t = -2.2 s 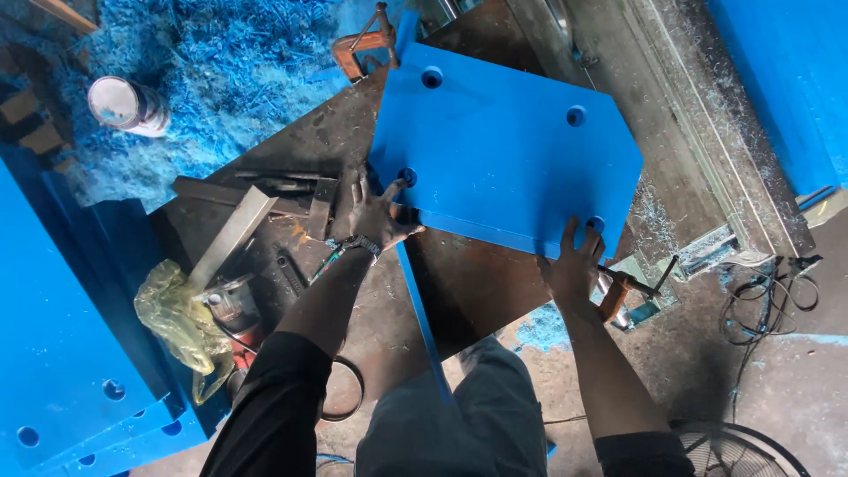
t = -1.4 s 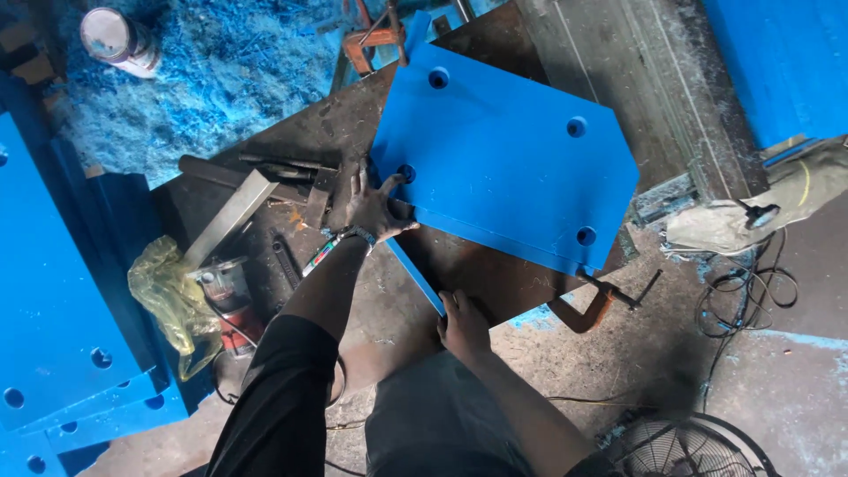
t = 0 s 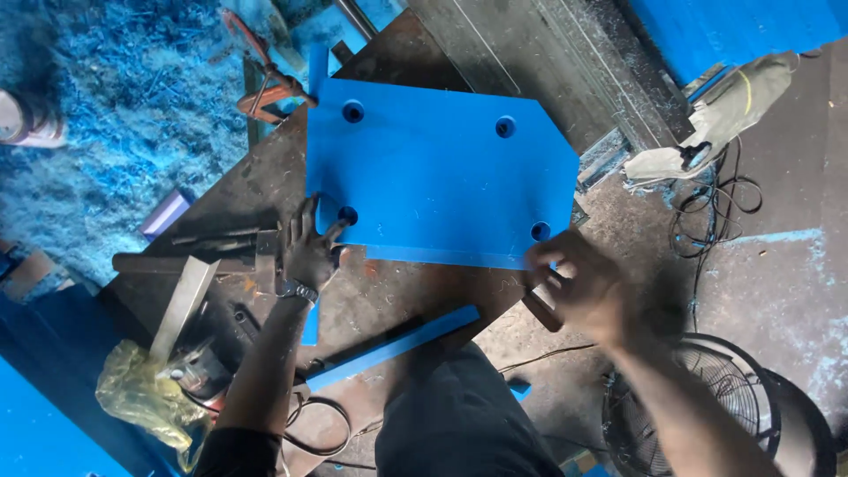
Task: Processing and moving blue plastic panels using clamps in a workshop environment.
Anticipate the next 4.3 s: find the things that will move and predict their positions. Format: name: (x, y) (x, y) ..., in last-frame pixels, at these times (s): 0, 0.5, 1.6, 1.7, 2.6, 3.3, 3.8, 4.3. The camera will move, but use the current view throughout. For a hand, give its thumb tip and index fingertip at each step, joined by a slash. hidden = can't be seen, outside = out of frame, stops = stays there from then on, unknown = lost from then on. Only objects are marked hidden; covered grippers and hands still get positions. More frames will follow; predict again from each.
blue panel with cut corner: (441, 172) (446, 179) (518, 384) (505, 432) outside outside outside hidden
left hand: (350, 252)/(348, 219) (343, 254)/(351, 226) (519, 390)/(531, 370) (552, 422)/(554, 402) outside outside outside outside
right hand: (535, 259)/(535, 261) (572, 173)/(569, 196) outside outside outside outside unknown

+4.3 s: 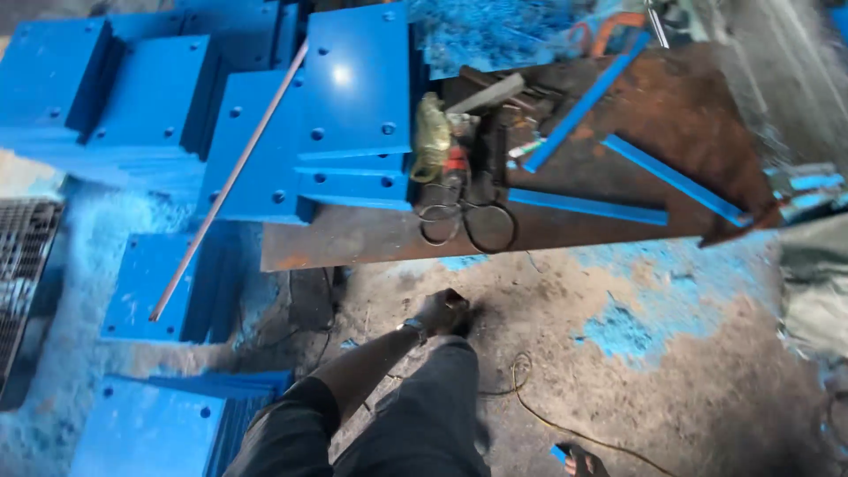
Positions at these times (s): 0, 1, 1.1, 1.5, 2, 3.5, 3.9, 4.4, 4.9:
extended tape measure: (228, 183) (137, 89) (115, 75) (58, 44) (59, 36) outside hidden hidden hidden
rectangular blue panel with four holes: (258, 146) (258, 146) (258, 146) (258, 146) (258, 146) (217, 146) (381, 182) (550, 158) (545, 129)
left hand: (467, 303)/(460, 300) (184, 225)/(179, 232) (180, 220)/(173, 228) (136, 173)/(127, 174) (137, 137)/(119, 129) unknown
right hand: (575, 448)/(571, 449) (331, 185)/(345, 193) (325, 188)/(340, 195) (270, 179)/(286, 187) (297, 169)/(305, 173) (293, 59)/(315, 86) (518, 172)/(494, 204) (720, 114)/(709, 152) (676, 76)/(683, 73)

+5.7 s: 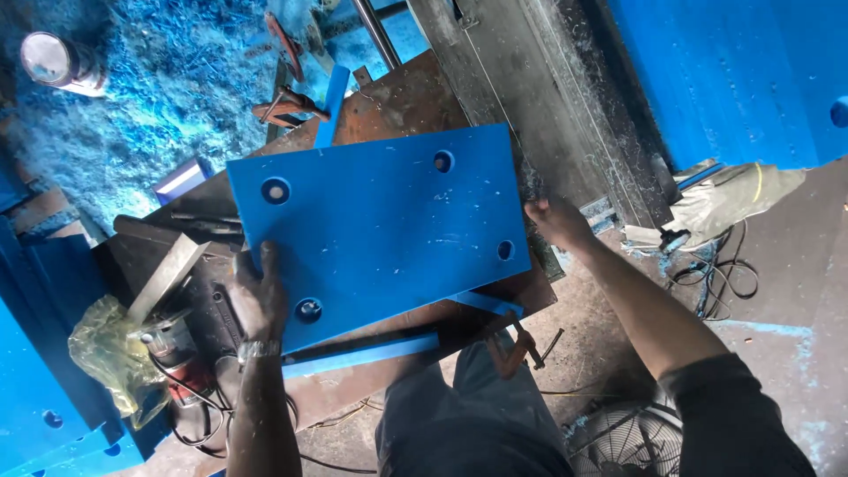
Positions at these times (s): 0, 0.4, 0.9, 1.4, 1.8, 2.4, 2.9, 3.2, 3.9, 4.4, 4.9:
rectangular blue panel with four holes: (387, 232) (439, 204) (452, 191) (445, 181) (444, 176) (448, 183) (450, 189) (456, 187) stops
left hand: (269, 243)/(261, 247) (326, 198)/(316, 205) (334, 172)/(322, 180) (333, 184)/(313, 169) (330, 222)/(330, 213) (327, 275)/(312, 274) (359, 245)/(364, 216) (375, 240)/(374, 217) (501, 283)/(533, 266) (512, 298)/(543, 266) (513, 285)/(537, 268)
right hand: (525, 208)/(531, 219) (546, 238)/(570, 242) (547, 243)/(568, 250) (540, 248)/(559, 256) (539, 251)/(562, 258) (538, 250)/(558, 255) (532, 269)/(560, 254) (535, 281)/(561, 265) (552, 282)/(554, 273) stops

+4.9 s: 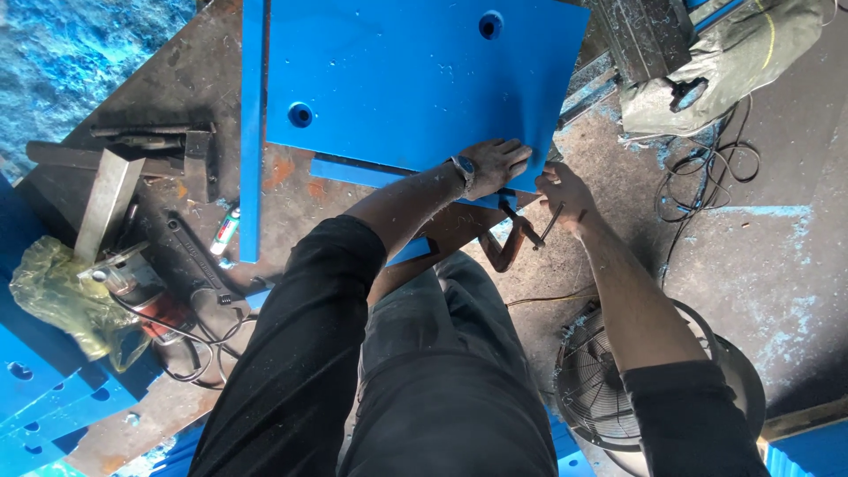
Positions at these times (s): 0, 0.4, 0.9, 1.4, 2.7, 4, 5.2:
rectangular blue panel with four holes: (424, 73) (433, 70) (424, 74) (420, 73) (408, 63) (423, 69) (441, 73)
left hand: (495, 186)/(521, 164) (390, 137)/(394, 115) (287, 139)/(289, 107) (295, 145)/(292, 116) (295, 141)/(284, 113) (303, 146)/(300, 118) (504, 195)/(534, 165)
right hand: (537, 177)/(541, 168) (537, 171)/(546, 169) (534, 171)/(546, 167) (531, 171)/(543, 172) (546, 168)/(554, 161) (564, 179)/(572, 178) (558, 195)/(563, 168)

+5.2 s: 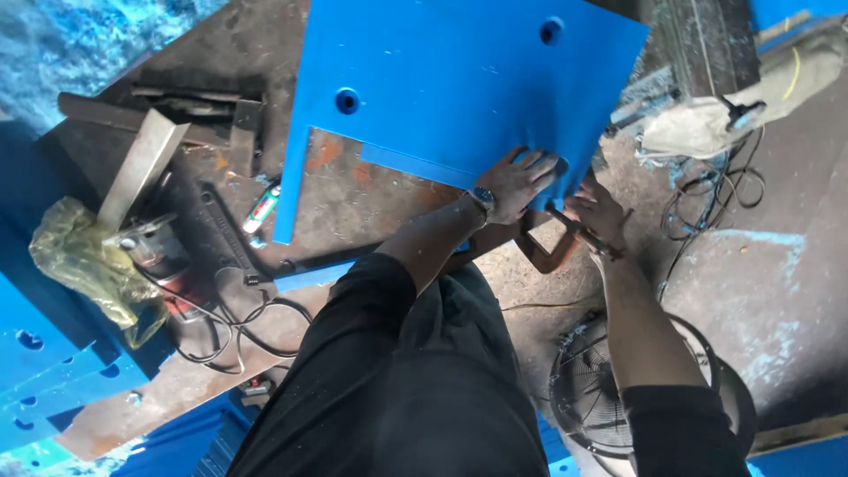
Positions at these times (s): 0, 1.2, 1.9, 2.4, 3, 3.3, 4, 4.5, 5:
rectangular blue panel with four holes: (470, 73) (438, 47) (430, 35) (431, 32) (420, 30) (420, 34) (411, 37) (415, 24) (423, 22)
left hand: (521, 202)/(554, 175) (306, 141)/(283, 85) (311, 137)/(300, 85) (327, 142)/(305, 86) (308, 122)/(294, 86) (296, 106)/(297, 85) (308, 132)/(296, 89) (324, 152)/(300, 89) (328, 145)/(298, 80)
right hand: (572, 205)/(578, 180) (466, 221)/(492, 185) (487, 196)/(518, 135) (482, 195)/(515, 133) (482, 198)/(514, 137) (493, 199)/(524, 133) (477, 198)/(510, 139) (474, 197)/(507, 133) (463, 192)/(504, 132)

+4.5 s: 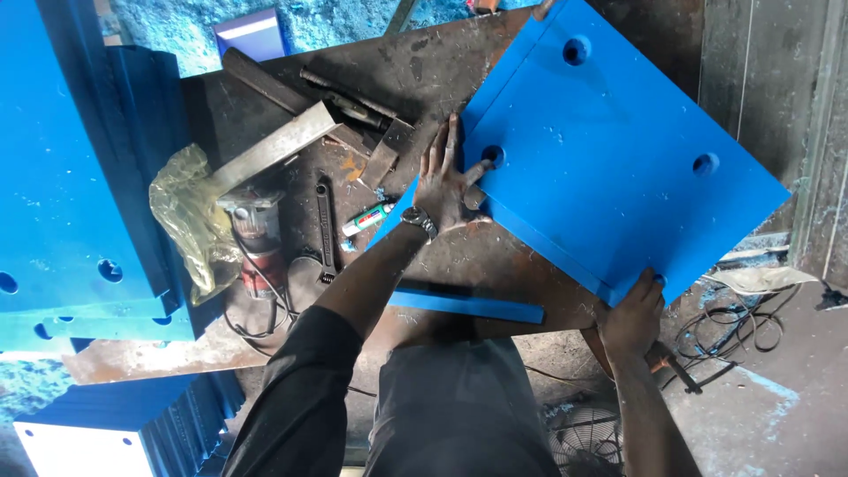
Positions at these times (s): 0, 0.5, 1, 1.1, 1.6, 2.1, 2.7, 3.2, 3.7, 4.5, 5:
rectangular blue panel with four holes: (620, 152) (626, 153) (630, 165) (628, 163) (617, 165) (606, 166) (600, 170) (594, 177) stops
left hand: (485, 223)/(493, 163) (481, 211)/(488, 151) (488, 221)/(491, 150) (488, 221)/(490, 150) (492, 219)/(492, 151) (487, 216)/(481, 150) (487, 227)/(482, 154) (473, 226)/(472, 158) stops
right hand: (590, 305)/(652, 269) (583, 298)/(651, 268) (584, 292)/(652, 268) (584, 293)/(651, 268) (582, 290)/(646, 265) (571, 286)/(633, 261) (566, 280)/(622, 258) (566, 281)/(615, 261) (574, 279)/(612, 259) stops

